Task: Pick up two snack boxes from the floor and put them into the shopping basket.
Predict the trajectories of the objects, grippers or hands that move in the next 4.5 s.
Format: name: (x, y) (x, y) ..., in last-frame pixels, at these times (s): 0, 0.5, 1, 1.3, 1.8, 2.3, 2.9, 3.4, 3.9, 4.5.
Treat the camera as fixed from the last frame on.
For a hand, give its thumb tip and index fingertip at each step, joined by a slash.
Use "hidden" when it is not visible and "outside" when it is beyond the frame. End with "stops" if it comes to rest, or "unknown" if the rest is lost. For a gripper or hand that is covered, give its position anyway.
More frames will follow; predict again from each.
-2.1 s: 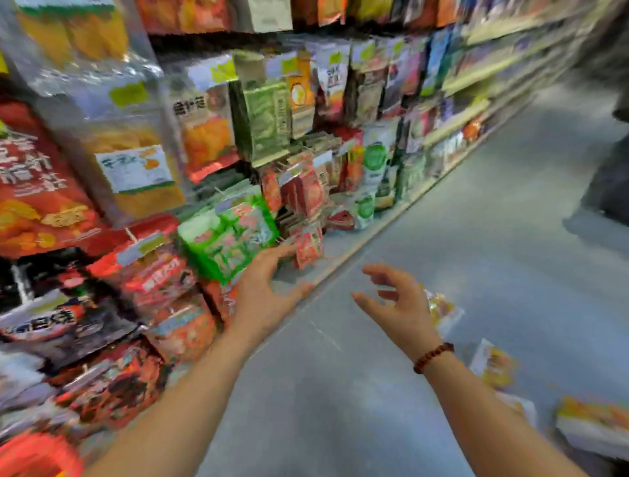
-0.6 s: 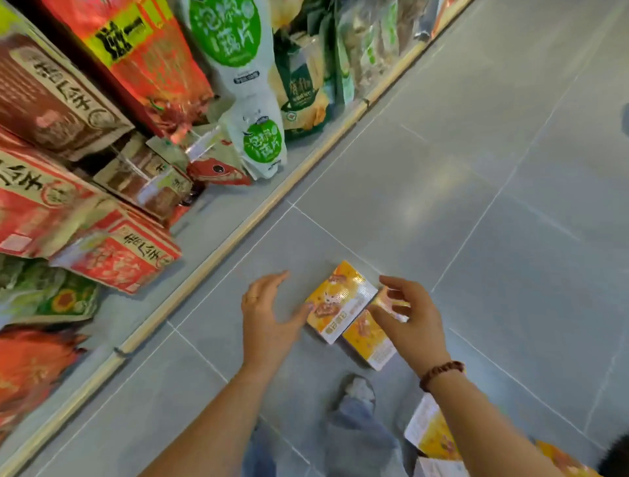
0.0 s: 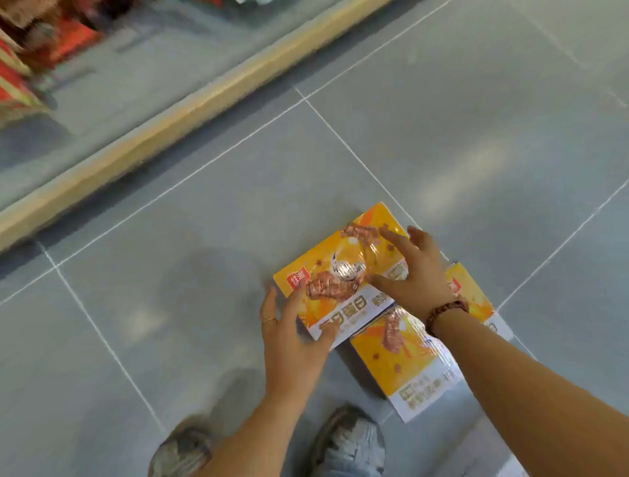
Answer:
yellow and white snack box: (342, 275) (334, 272) outside hidden hidden hidden hidden hidden hidden hidden
left hand: (334, 327)/(308, 280) (335, 323)/(289, 269) unknown
right hand: (367, 275)/(380, 228) (351, 287)/(370, 217) unknown

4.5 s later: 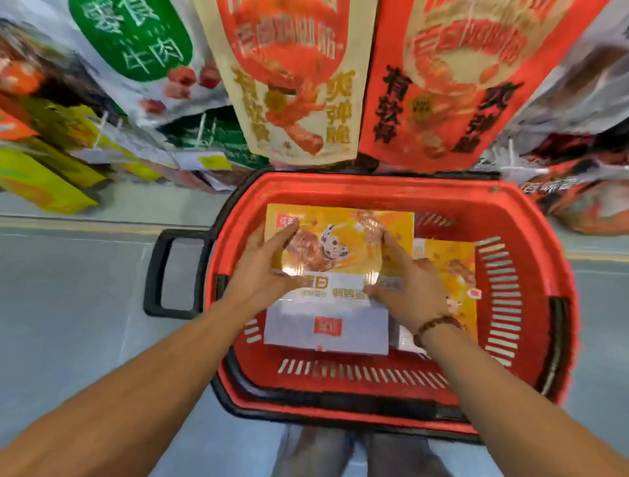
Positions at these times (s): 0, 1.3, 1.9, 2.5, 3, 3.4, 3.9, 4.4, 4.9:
yellow and white snack box: (338, 254) (389, 376) stops

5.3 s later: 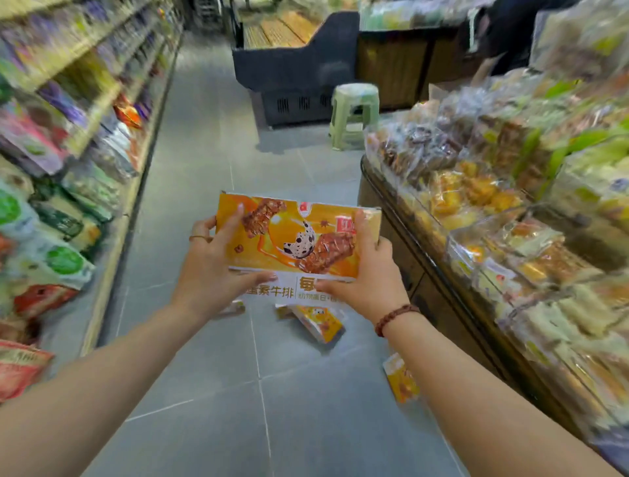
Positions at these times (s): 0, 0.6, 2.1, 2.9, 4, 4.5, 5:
yellow and white snack box: (297, 249) (209, 230) hidden hidden hidden hidden hidden
left hand: (274, 278)/(239, 203) (180, 276)/(52, 172) unknown
right hand: (313, 283)/(358, 205) (256, 261)/(268, 122) unknown

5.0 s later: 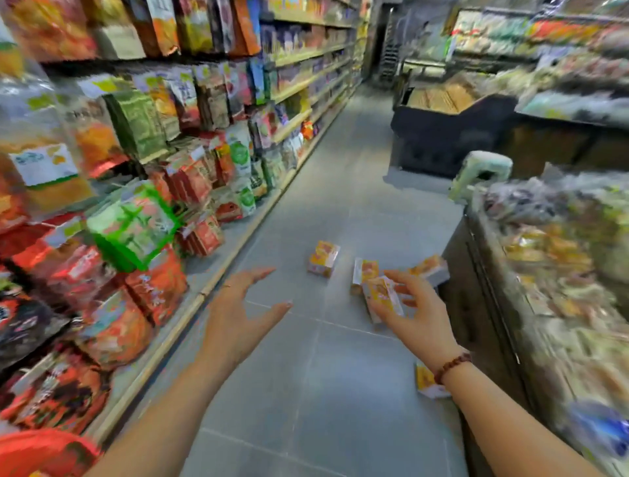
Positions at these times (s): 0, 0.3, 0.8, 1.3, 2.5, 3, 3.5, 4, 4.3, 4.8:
yellow and white snack box: (382, 299) (382, 299) (382, 299) (382, 299) (391, 287) (410, 201) (401, 142) (383, 131) (346, 141) (244, 204)
left hand: (292, 304)/(277, 270) (358, 276)/(347, 247) (386, 216)/(385, 200) (405, 227)/(405, 218) (386, 280)/(390, 269) (400, 198)/(401, 182) (392, 142)/(388, 121) (383, 132)/(366, 111) (349, 146)/(327, 121) (253, 213)/(209, 197)
right hand: (369, 305)/(381, 275) (419, 289)/(437, 267) (412, 238)/(425, 228) (422, 250)/(433, 247) (387, 296)/(408, 296) (412, 211)/(434, 200) (410, 152)/(428, 128) (398, 139)/(401, 108) (364, 149)/(354, 114) (265, 208)/(229, 169)

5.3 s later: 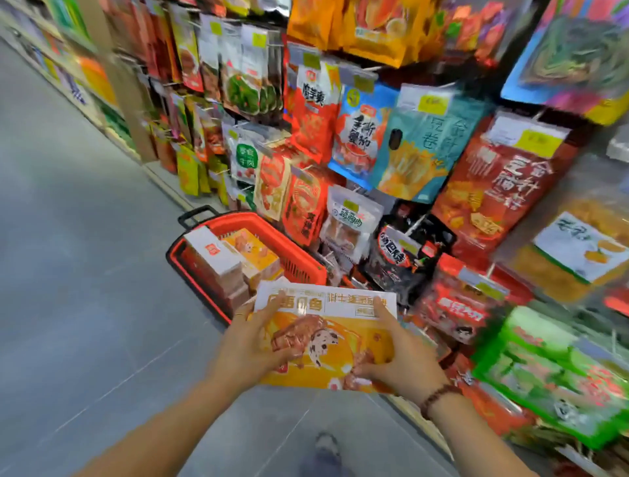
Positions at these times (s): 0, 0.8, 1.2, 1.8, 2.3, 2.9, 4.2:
yellow and white snack box: (326, 336) (270, 268) (270, 284) (272, 294) stops
left hand: (302, 352)/(279, 288) (261, 281)/(230, 259) (268, 295)/(242, 283) (267, 298)/(243, 288) (263, 228)/(249, 216) (319, 191)/(326, 172) unknown
right hand: (352, 368)/(378, 294) (294, 268)/(281, 236) (285, 280)/(276, 258) (283, 286)/(281, 268) (280, 234)/(287, 224) (350, 215)/(373, 205) unknown

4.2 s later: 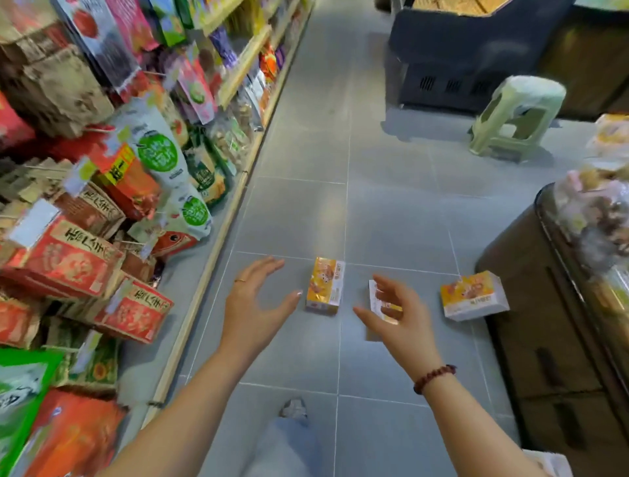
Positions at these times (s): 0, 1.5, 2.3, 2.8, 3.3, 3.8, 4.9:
yellow and white snack box: (325, 284) (322, 276) (295, 234) (233, 104) (159, 58) (40, 201) hidden
left hand: (300, 291)/(286, 262) (333, 292)/(313, 284) (297, 248)/(277, 230) (218, 131)/(194, 78) (153, 105)/(100, 13) (67, 270)/outside unknown
right hand: (353, 309)/(370, 277) (323, 274)/(322, 258) (307, 235)/(310, 208) (261, 116)/(258, 72) (200, 82)/(175, 9) (99, 202)/(8, 127) unknown

